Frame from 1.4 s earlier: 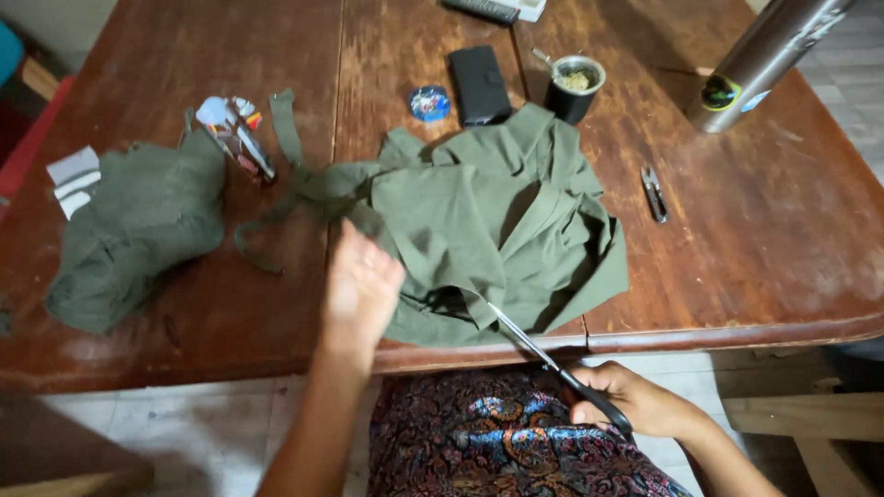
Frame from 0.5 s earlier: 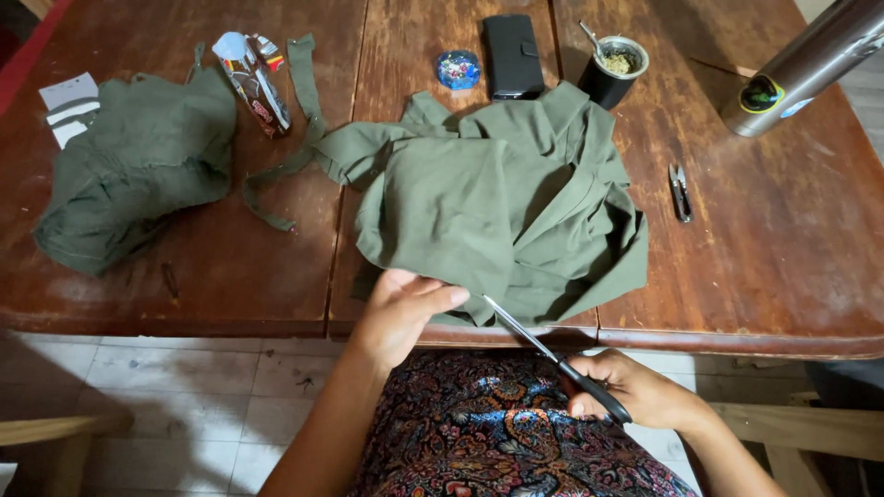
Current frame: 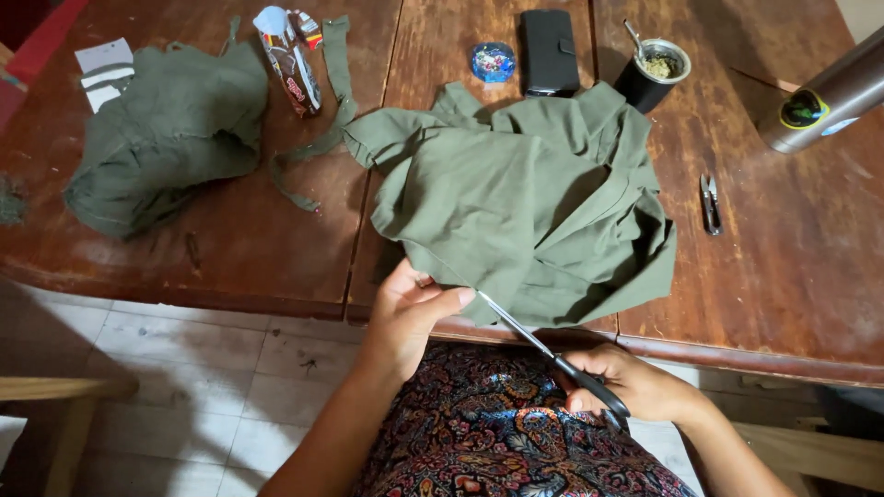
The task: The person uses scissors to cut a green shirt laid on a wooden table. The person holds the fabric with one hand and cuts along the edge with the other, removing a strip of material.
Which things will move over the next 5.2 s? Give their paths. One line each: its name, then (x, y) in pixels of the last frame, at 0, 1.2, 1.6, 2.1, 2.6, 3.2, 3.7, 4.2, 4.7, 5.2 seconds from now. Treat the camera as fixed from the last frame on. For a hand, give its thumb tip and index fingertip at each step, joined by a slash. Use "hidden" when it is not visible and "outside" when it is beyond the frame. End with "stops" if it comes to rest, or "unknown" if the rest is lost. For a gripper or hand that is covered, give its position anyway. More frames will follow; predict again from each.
black-handled scissors: (554, 359) (535, 346) (536, 347) (539, 347) (531, 337) (535, 340) (534, 345) (519, 338) (513, 331) (515, 331)
left hand: (468, 296)/(459, 256) (472, 302)/(459, 256) (475, 304)/(463, 257) (481, 303)/(467, 261) (479, 298)/(466, 260) (478, 303)/(465, 259) (433, 258)/(430, 236) (449, 283)/(438, 241) (454, 286)/(442, 253) (456, 285)/(445, 252)
right hand: (564, 402)/(587, 398) (544, 391)/(564, 384) (543, 394)/(569, 390) (543, 395)/(567, 392) (537, 388)/(555, 386) (537, 387)/(559, 389) (538, 391)/(568, 387) (526, 390)/(532, 383) (524, 385)/(526, 380) (521, 381)/(541, 381)

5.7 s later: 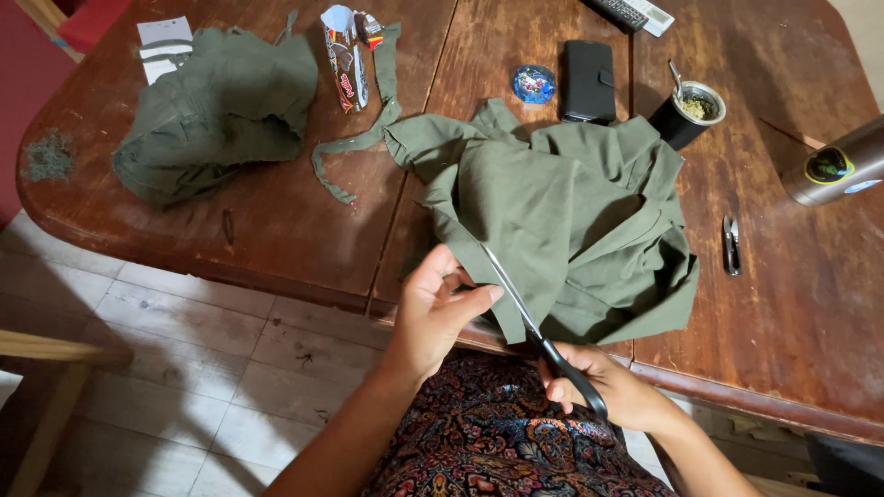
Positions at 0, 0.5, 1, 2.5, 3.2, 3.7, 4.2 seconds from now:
left hand: (499, 292)/(486, 266) (498, 291)/(487, 268) (475, 266)/(466, 242) (497, 273)/(485, 238) (499, 277)/(486, 240) (507, 282)/(492, 247) (509, 283)/(499, 253)

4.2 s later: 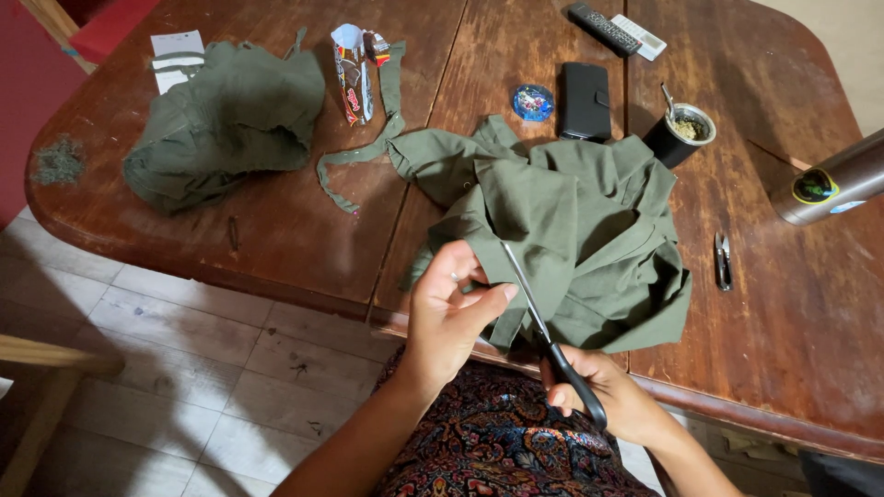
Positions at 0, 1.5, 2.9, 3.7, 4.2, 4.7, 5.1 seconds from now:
black-handled scissors: (551, 344) (559, 371) (554, 363) (584, 380) (577, 377) (563, 353) (562, 351)
left hand: (511, 289)/(501, 261) (489, 275)/(464, 268) (493, 276)/(471, 254) (512, 276)/(514, 271) (517, 288)/(508, 262) (522, 292)/(509, 269) (523, 291)/(511, 269)
right hand: (546, 395)/(558, 400) (561, 416)/(572, 423) (551, 413)/(566, 417) (589, 426)/(601, 436) (580, 422)/(592, 429) (564, 404)/(563, 402) (562, 397)/(568, 404)

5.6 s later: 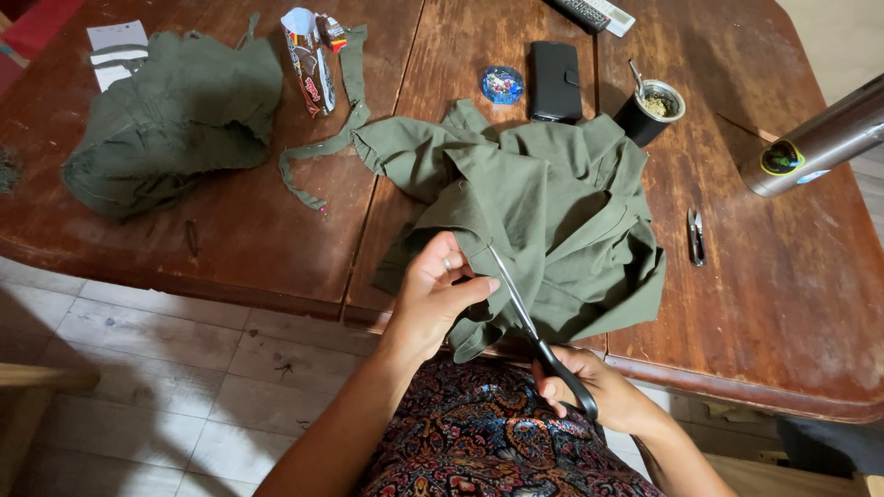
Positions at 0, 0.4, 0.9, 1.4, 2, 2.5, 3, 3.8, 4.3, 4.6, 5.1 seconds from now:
black-handled scissors: (537, 341) (537, 340) (539, 357) (539, 359) (528, 352) (516, 337) (514, 333) (517, 335) stops
left hand: (496, 282)/(480, 264) (495, 283)/(486, 259) (450, 242)/(449, 234) (445, 270)/(431, 274) (454, 272)/(451, 240) (469, 280)/(464, 239) (477, 279)/(468, 240) (485, 285)/(475, 251) stops
right hand: (538, 384)/(554, 395) (537, 386)/(553, 395) (545, 405)/(558, 410) (544, 405)/(560, 408) (529, 396)/(551, 402) (518, 387)/(516, 385) (512, 381)/(526, 388) (518, 379)/(528, 391) (521, 382)/(527, 390) (519, 380)/(533, 392) (525, 381)/(539, 390)

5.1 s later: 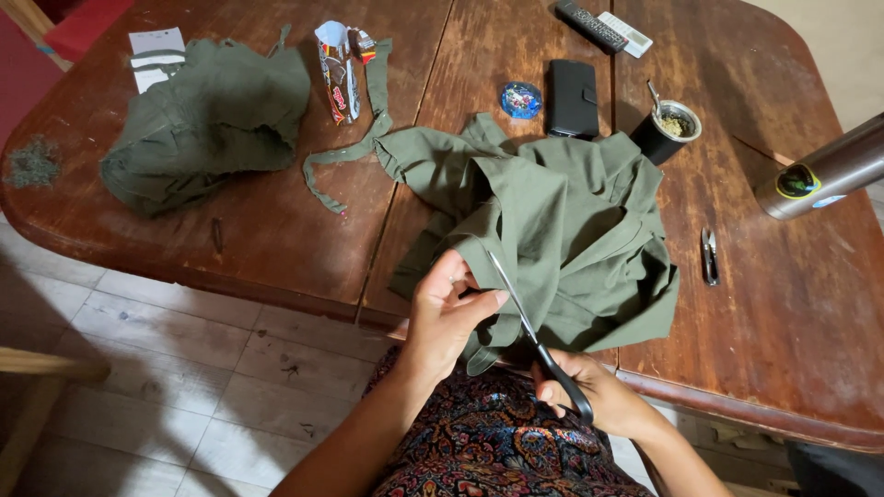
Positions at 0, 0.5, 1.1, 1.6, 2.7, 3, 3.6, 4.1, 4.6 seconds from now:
black-handled scissors: (536, 344) (538, 339) (540, 337) (544, 348) (616, 283) (558, 379) (554, 378) (567, 369) (561, 353)
green shirt: (539, 236) (539, 236) (540, 236) (541, 237) (634, 232) (558, 232) (548, 236) (557, 233) (558, 233)
left hand: (506, 294)/(494, 264) (509, 297)/(497, 265) (510, 296)/(499, 265) (494, 282)/(505, 273) (589, 95)/(545, 129) (444, 240)/(427, 269) (501, 302)/(495, 236) (535, 301)/(526, 251) (542, 303)/(514, 281)
right hand: (539, 389)/(551, 400) (541, 387)/(549, 396) (538, 382)/(554, 390) (548, 397)/(561, 405) (597, 341)/(601, 343) (550, 416)/(578, 416) (551, 424)/(575, 424) (578, 425)/(563, 423) (557, 407)/(557, 407)

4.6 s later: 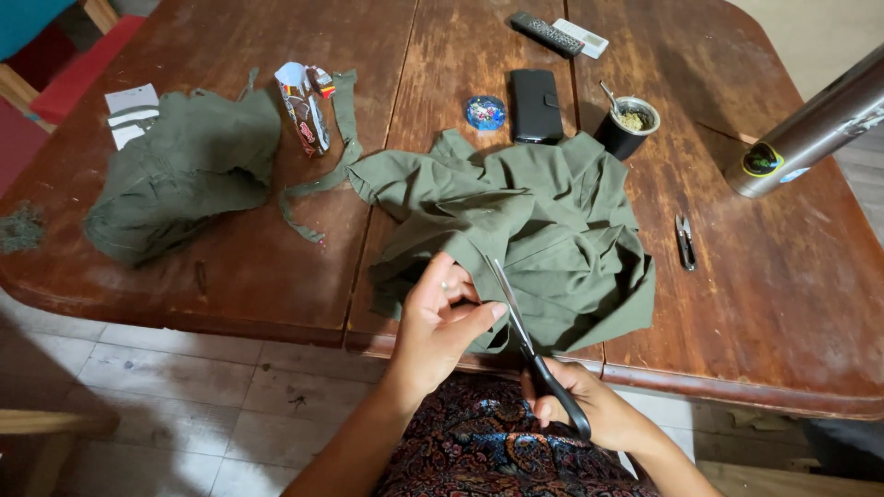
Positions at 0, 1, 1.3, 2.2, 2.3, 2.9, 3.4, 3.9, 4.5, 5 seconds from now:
black-handled scissors: (533, 355) (532, 355) (533, 356) (532, 347) (532, 346) (532, 346) (533, 345) (543, 376) (523, 371) (517, 359)
left hand: (503, 308)/(476, 290) (497, 311)/(484, 264) (496, 315)/(485, 266) (501, 318)/(490, 278) (501, 319)/(490, 276) (501, 325)/(491, 280) (503, 326)/(491, 284) (437, 285)/(433, 268) (456, 310)/(441, 275) (463, 308)/(448, 270)
right hand: (531, 408)/(536, 408) (531, 405)/(546, 409) (533, 406)/(545, 411) (527, 395)/(543, 401) (526, 394)/(546, 401) (533, 397)/(544, 401) (535, 396)/(548, 404) (550, 426)/(562, 427) (531, 421)/(531, 418) (523, 414)/(521, 410)

